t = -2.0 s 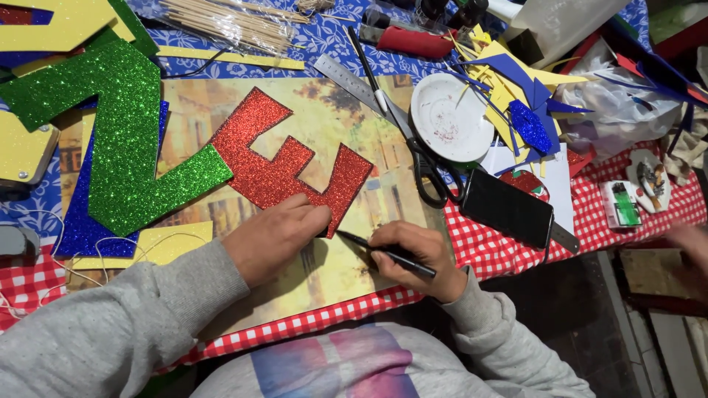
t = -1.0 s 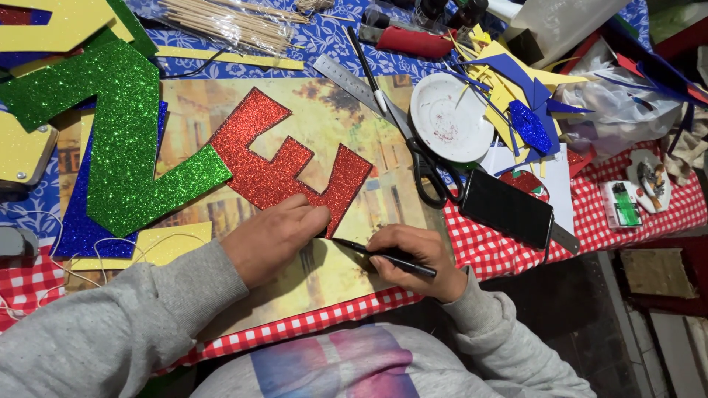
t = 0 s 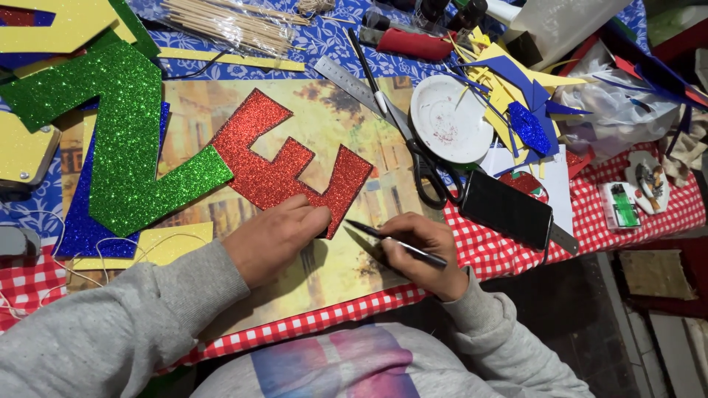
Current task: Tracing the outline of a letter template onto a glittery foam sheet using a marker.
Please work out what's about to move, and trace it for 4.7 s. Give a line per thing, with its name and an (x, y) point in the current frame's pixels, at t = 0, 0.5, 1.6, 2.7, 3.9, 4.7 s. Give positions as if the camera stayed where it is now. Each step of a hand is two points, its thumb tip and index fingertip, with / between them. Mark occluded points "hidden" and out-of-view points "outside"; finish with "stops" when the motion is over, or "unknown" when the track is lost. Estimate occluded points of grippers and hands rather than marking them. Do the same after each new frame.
red glitter foam letter E: (283, 172) (295, 175) (335, 198) (309, 220) stops
black marker: (397, 242) (477, 234) (466, 235) (411, 217) (409, 219) (405, 226)
left hand: (307, 243)/(314, 229) (269, 173)/(261, 138) (328, 237)/(316, 189) (330, 235)/(331, 208) stops
right hand: (388, 245)/(385, 232) (470, 217)/(469, 208) (466, 228)/(463, 219) (401, 219)/(399, 208) (398, 223)/(395, 211) (397, 226)/(394, 214)

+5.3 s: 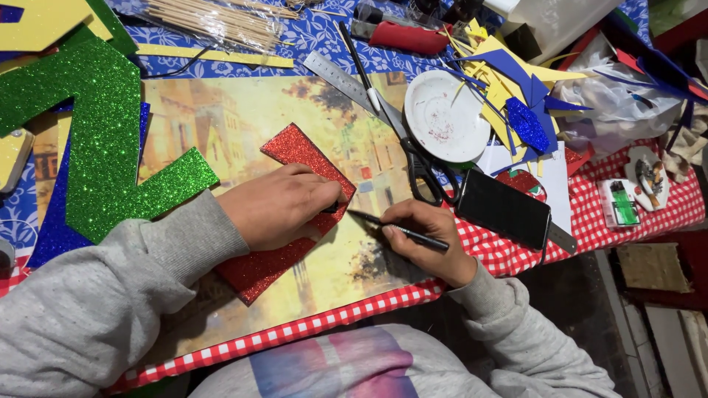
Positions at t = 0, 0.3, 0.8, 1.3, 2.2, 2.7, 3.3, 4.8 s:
red glitter foam letter E: (301, 220) (301, 221) (301, 220) (301, 220) (305, 202) stops
black marker: (399, 229) (398, 231) (395, 236) (405, 214) (412, 208) (401, 203) (399, 205) (393, 218)
left hand: (326, 238)/(327, 208) (326, 239)/(326, 208) (325, 240)/(327, 208) (327, 239)/(324, 208) (319, 209)/(331, 195) (311, 245)/(321, 199) stops
right hand: (388, 234)/(386, 223) (388, 237)/(386, 225) (386, 241)/(383, 228) (395, 218)/(393, 207) (409, 206)/(405, 197) (392, 205)/(389, 195) (389, 209)/(386, 200) (387, 221)/(383, 211)

